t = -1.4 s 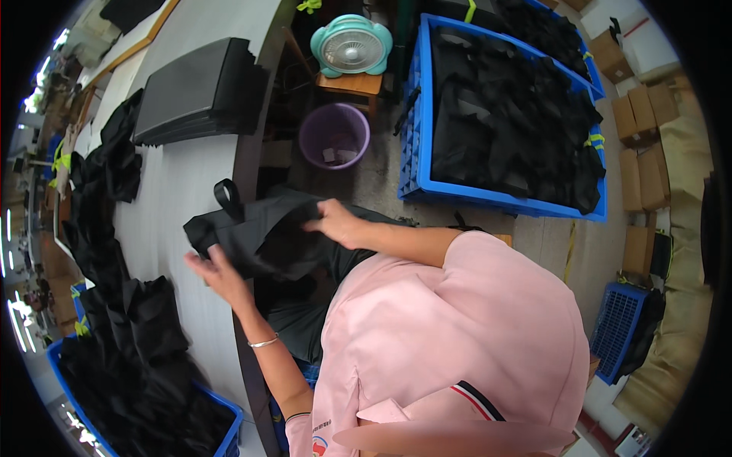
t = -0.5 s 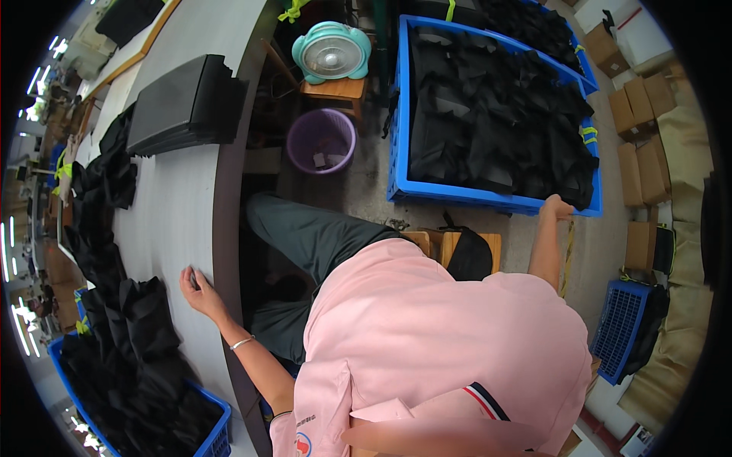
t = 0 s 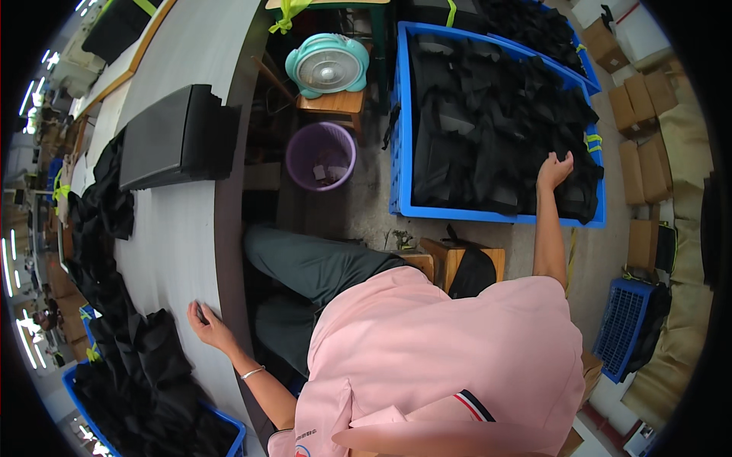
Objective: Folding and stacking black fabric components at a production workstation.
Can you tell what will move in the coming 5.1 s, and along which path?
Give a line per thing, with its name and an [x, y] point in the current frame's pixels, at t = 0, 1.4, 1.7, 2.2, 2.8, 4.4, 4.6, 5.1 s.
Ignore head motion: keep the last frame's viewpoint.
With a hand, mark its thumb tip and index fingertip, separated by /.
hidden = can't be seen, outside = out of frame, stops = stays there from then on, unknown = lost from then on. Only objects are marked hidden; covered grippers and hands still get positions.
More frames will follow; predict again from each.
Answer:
black fabric bag with loop handle: [566, 135] [579, 104] [581, 107] hidden hidden hidden hidden hidden
black fabric bag with loop handle: [158, 343] [158, 343] [158, 343] [158, 343] [155, 348] [266, 297] [267, 273] [263, 280]
left hand: [203, 306]/[195, 302] [187, 316]/[178, 311] [191, 307]/[181, 303] [207, 299]/[197, 295] [157, 330]/[159, 341] [191, 309]/[199, 304] [207, 291]/[220, 281] [219, 305]/[228, 304]
right hand: [555, 153]/[570, 151] [575, 111]/[582, 108] [579, 132]/[587, 133] [474, 99]/[473, 82] [271, 283]/[255, 287] [256, 252]/[248, 237] [213, 231]/[206, 216] [209, 242]/[201, 225]

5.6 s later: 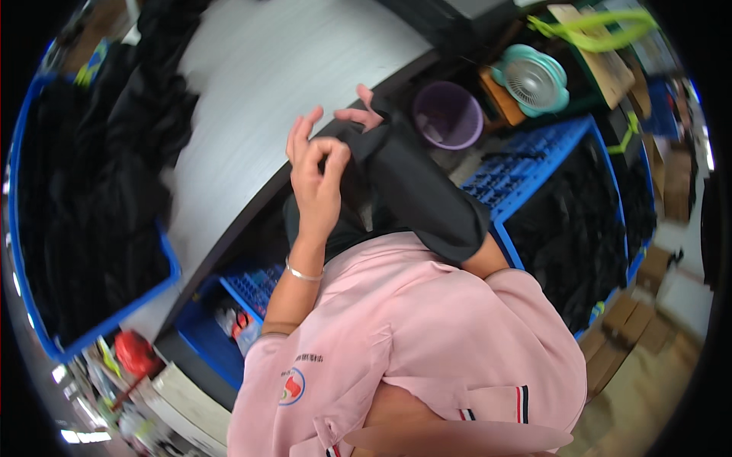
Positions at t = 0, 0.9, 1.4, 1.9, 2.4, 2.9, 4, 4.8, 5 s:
black fabric bag with loop handle: [414, 185] [352, 107] [283, 127] [319, 177] [396, 210] [295, 212] [348, 166] [281, 66] [295, 57]
left hand: [344, 149]/[343, 154] [311, 119]/[318, 114] [228, 92]/[239, 98] [243, 127]/[272, 129] [373, 142]/[369, 140] [288, 137]/[274, 111] [355, 154]/[345, 130] [234, 114]/[234, 104] [261, 90]/[276, 75]
right hand: [351, 120]/[338, 103] [337, 84]/[323, 81] [389, 154]/[383, 139] [346, 118]/[331, 117] [289, 212]/[297, 217] [343, 142]/[343, 137] [417, 141]/[410, 138] [326, 77]/[324, 67] [314, 85]/[316, 78]

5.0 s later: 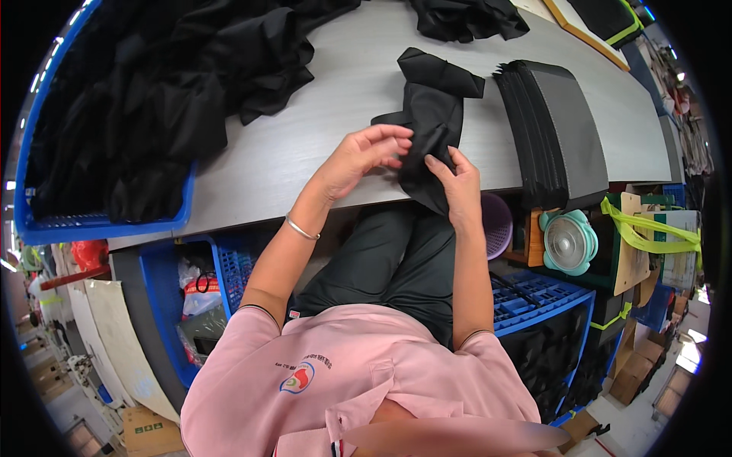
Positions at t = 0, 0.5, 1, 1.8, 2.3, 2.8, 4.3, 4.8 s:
black fabric bag with loop handle: [432, 126] [437, 119] [425, 113] [413, 107] [413, 107] [413, 107] [451, 178] [433, 183]
flat black stiffener panel: hidden hidden [571, 130] [573, 126] [418, 215] [429, 242] hidden hidden
left hand: [389, 134]/[406, 128] [441, 162]/[438, 144] [390, 141]/[386, 111] [409, 178]/[404, 154] [404, 242]/[438, 201] [435, 260]/[441, 246] [405, 246]/[414, 210] [405, 260]/[420, 230]
right hand: [427, 160]/[430, 151] [455, 158]/[450, 148] [463, 157]/[483, 143] [570, 149]/[575, 142] [421, 285]/[424, 274] [425, 282]/[444, 254] [458, 202]/[450, 178] [449, 201]/[434, 188]

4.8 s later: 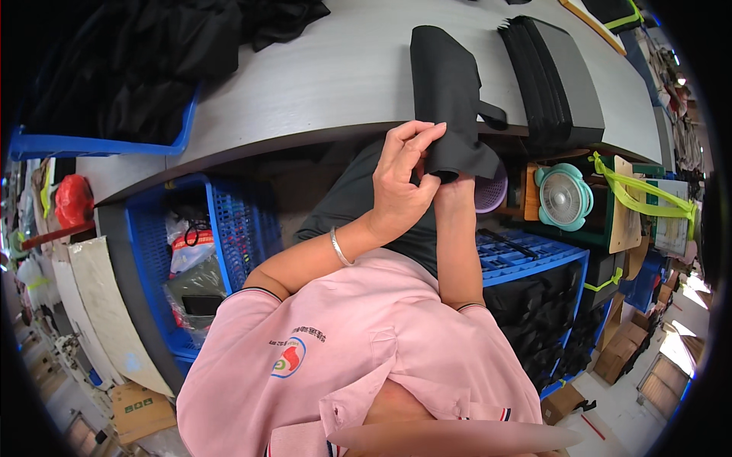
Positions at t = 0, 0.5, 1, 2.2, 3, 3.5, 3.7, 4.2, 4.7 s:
black fabric bag with loop handle: [448, 103] [459, 98] [452, 84] [391, 107] [511, 230] hidden hidden hidden hidden
black fabric bag: hidden hidden hidden hidden hidden outside outside [369, 29] [437, 128]
left hand: [425, 170]/[446, 129] [402, 154]/[412, 118] [394, 145]/[402, 127] [416, 100]/[427, 70] [364, 70]/[354, 50] [381, 84]/[366, 60] [347, 21]/[332, 1] [391, 55]/[405, 46] [446, 203]/[460, 204]
right hand: [462, 123]/[447, 111] [457, 117]/[447, 107] [410, 132]/[415, 116] [376, 178]/[377, 157] [506, 278]/[503, 268] [545, 333]/[544, 339] [539, 284]/[550, 287] [427, 161]/[426, 146] [421, 140]/[422, 130]

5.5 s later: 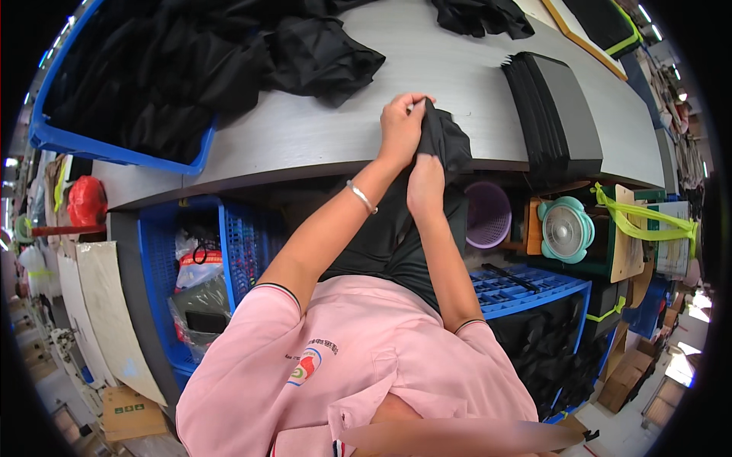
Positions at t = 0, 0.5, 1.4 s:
black fabric bag: [444, 142] [380, 127] [430, 247]
left hand: [422, 104]/[429, 102] [374, 76]/[374, 75] [419, 208]/[436, 209]
right hand: [419, 137]/[412, 131] [442, 192]/[457, 178] [425, 186]/[424, 181]

